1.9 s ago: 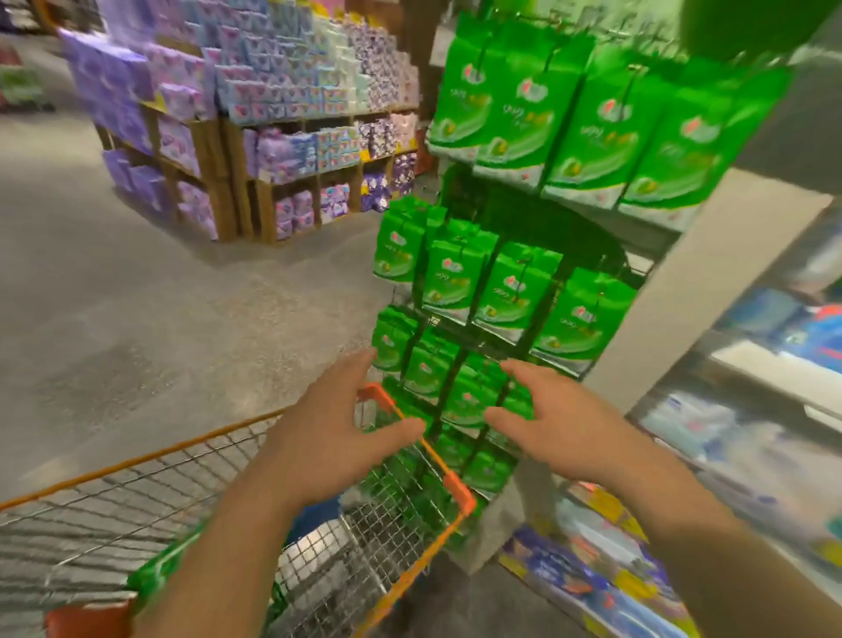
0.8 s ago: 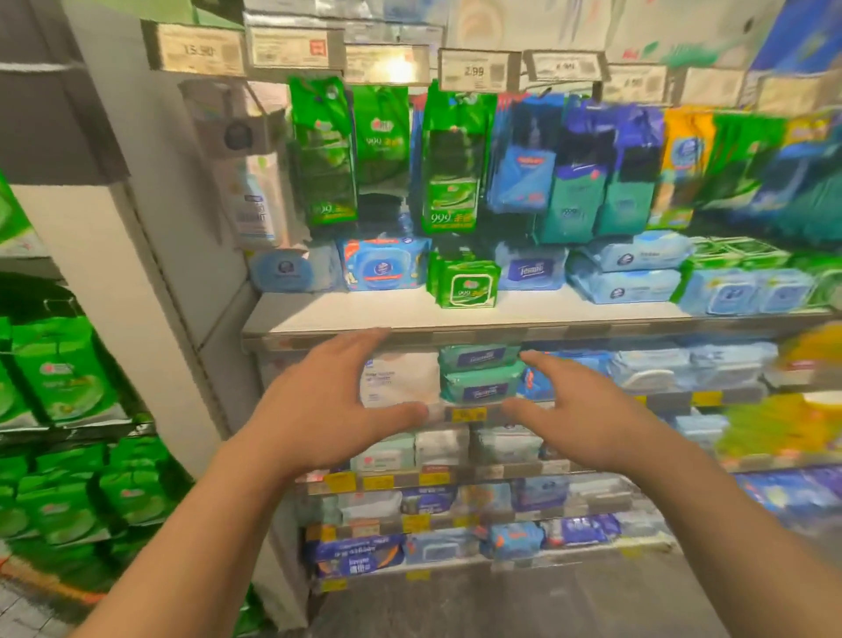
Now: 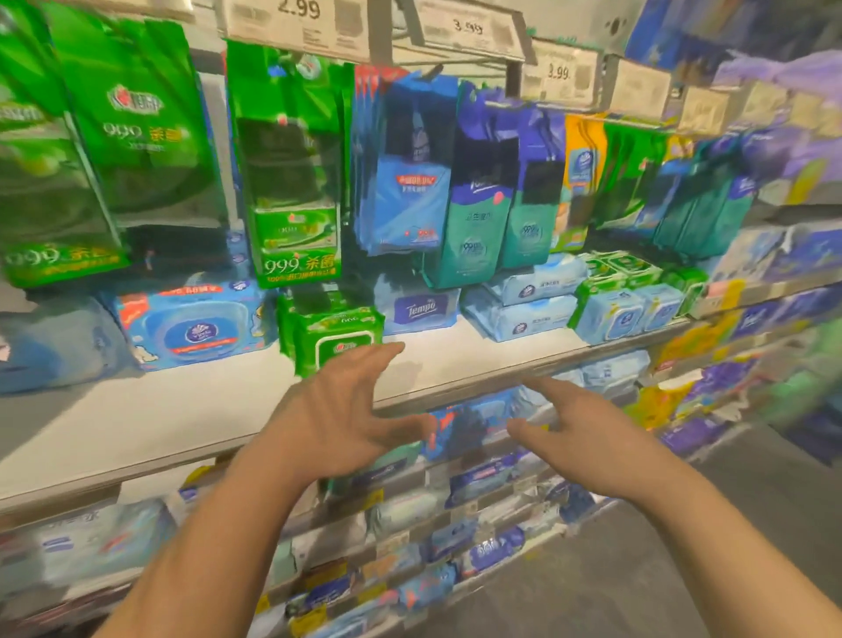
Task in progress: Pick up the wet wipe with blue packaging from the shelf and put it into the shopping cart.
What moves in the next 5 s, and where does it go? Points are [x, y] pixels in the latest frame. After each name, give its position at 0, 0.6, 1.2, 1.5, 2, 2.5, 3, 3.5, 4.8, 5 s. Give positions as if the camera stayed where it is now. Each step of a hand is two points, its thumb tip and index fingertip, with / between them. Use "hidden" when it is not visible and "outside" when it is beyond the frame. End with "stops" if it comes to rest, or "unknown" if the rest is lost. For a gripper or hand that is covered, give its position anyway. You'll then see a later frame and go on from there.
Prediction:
stack of large light-blue wet wipe packs: [533, 299] [533, 299] [533, 299] [533, 299] [524, 308] [515, 320] [520, 319] [534, 327] [575, 380] [549, 412]
left hand: [442, 420]/[405, 335] [523, 348]/[484, 320] [501, 327]/[478, 339] [483, 330]/[480, 329] [482, 335]/[475, 339] [468, 320]/[468, 328] [474, 302]/[491, 299] [491, 285]/[515, 297] [556, 364]/[563, 349] [524, 410]/[546, 378]
right hand: [507, 418]/[519, 368] [574, 341]/[573, 316] [562, 330]/[563, 313] [570, 321]/[568, 317] [579, 295]/[575, 299] [563, 282]/[546, 293] [548, 277]/[541, 286] [566, 279]/[541, 283] [604, 339]/[557, 343] [579, 356]/[538, 361]

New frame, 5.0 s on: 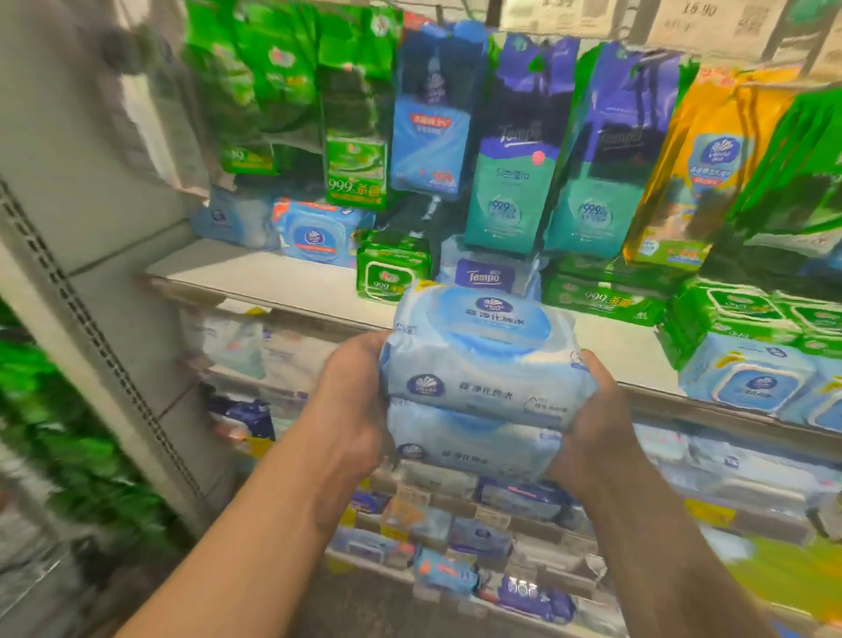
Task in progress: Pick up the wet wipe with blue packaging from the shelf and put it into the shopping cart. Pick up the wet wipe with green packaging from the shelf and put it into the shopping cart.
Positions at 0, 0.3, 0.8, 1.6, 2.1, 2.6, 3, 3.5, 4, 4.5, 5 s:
stack of large light-blue wet wipe packs: [483, 383] [245, 418] outside outside outside outside outside outside outside outside outside
left hand: [419, 344]/[465, 332] [152, 387]/[221, 362] outside outside outside outside outside outside outside outside outside
right hand: [554, 350]/[507, 337] [332, 360]/[273, 360] outside outside outside outside outside outside outside outside outside

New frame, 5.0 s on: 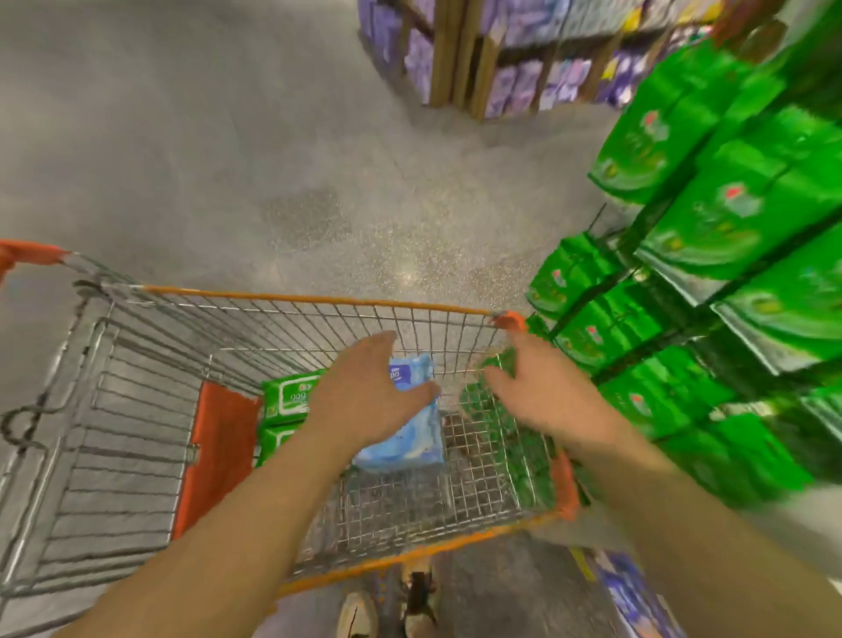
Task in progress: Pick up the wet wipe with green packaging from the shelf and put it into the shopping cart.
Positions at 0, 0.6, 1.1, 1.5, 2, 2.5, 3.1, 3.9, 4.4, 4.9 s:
pair of small green wet wipe packs: hidden hidden hidden hidden hidden hidden hidden outside outside [488, 450]
left hand: [440, 383]/[392, 328] outside unknown
right hand: [486, 367]/[495, 342] outside outside unknown

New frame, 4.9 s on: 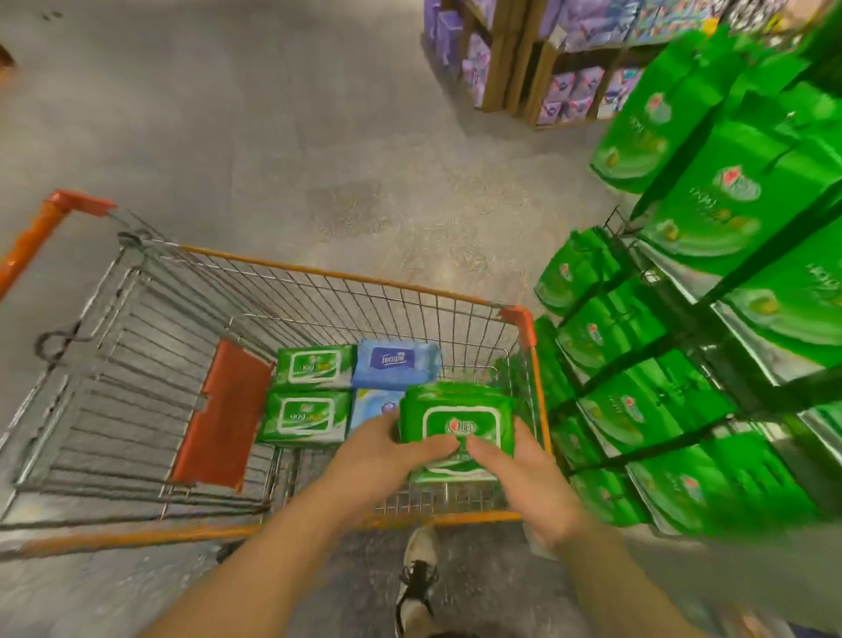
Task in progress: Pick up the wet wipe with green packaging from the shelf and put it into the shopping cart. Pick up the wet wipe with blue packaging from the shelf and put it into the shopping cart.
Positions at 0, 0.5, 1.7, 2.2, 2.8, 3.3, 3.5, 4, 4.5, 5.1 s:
pair of small green wet wipe packs: [457, 426] [469, 381] stops
left hand: [458, 436]/[443, 427] [463, 383]/[460, 379] [471, 370]/[450, 368] [425, 352]/[405, 349] [412, 366]/[385, 280] outside/[786, 540] unknown
right hand: [467, 437]/[484, 408] [467, 381]/[479, 370] [469, 373]/[488, 378] [464, 362]/[489, 344] [498, 366]/[540, 328] outside unknown

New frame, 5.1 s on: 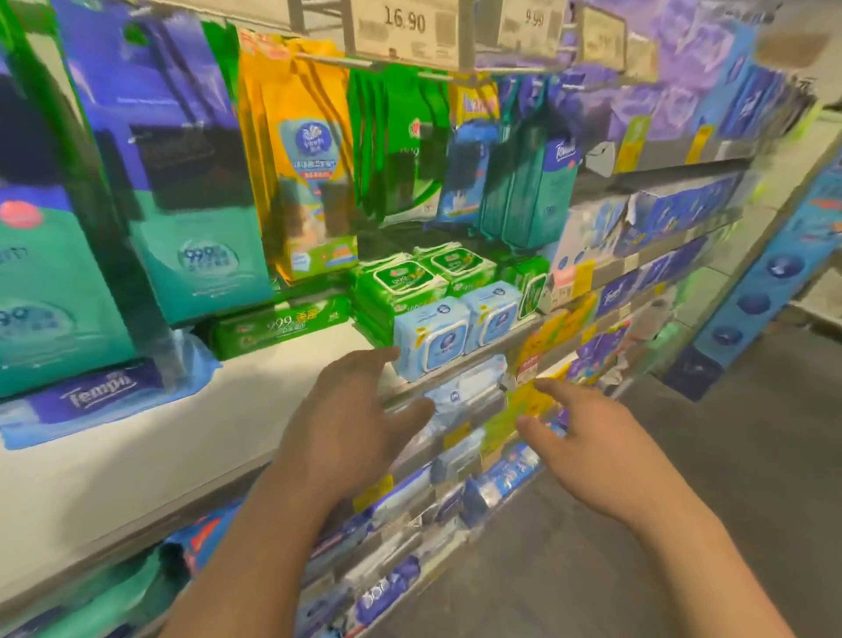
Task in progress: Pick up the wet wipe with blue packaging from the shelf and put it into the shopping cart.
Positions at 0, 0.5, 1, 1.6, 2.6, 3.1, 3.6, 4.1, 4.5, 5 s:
pair of small light-blue wet wipe packs: [457, 326] [457, 326] [464, 335] [373, 461] hidden hidden hidden hidden hidden hidden
left hand: [432, 398]/[398, 345] [461, 345]/[422, 302] [457, 364]/[424, 332] [285, 423]/[261, 450] unknown
right hand: [516, 416]/[529, 371] [488, 345]/[496, 289] [511, 349]/[494, 313] [439, 491]/[367, 424] unknown

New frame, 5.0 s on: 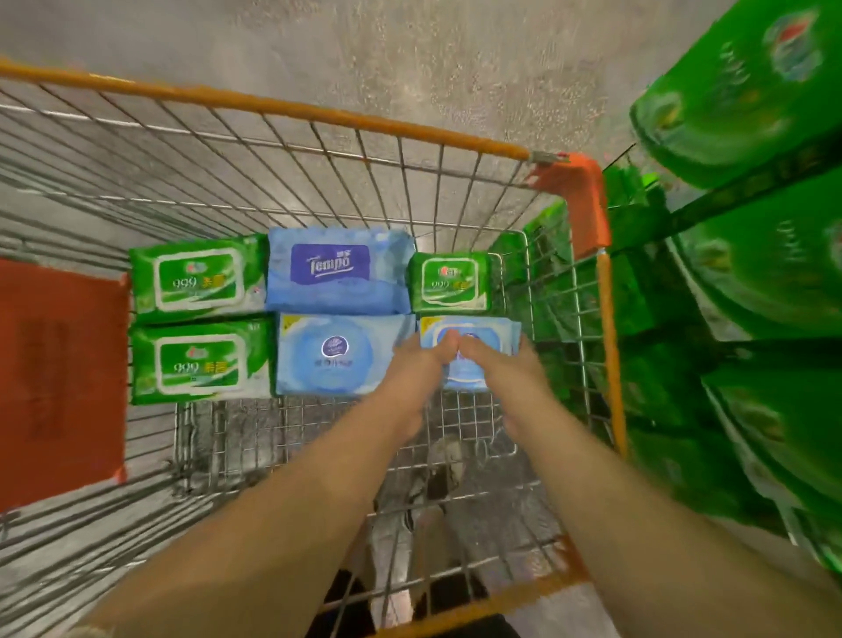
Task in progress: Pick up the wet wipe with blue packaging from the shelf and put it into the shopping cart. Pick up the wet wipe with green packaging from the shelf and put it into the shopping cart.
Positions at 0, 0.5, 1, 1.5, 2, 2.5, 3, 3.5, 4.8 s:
pair of small light-blue wet wipe packs: [468, 350] [454, 337] [452, 334] [458, 361] [458, 361] [458, 361] [458, 361] hidden hidden
left hand: [460, 330]/[459, 335] [442, 329]/[434, 324] [457, 328]/[434, 330] [426, 332]/[339, 272] unknown
right hand: [458, 337]/[485, 326] [450, 338]/[460, 329] [459, 334]/[479, 328] [494, 337]/[529, 272] unknown

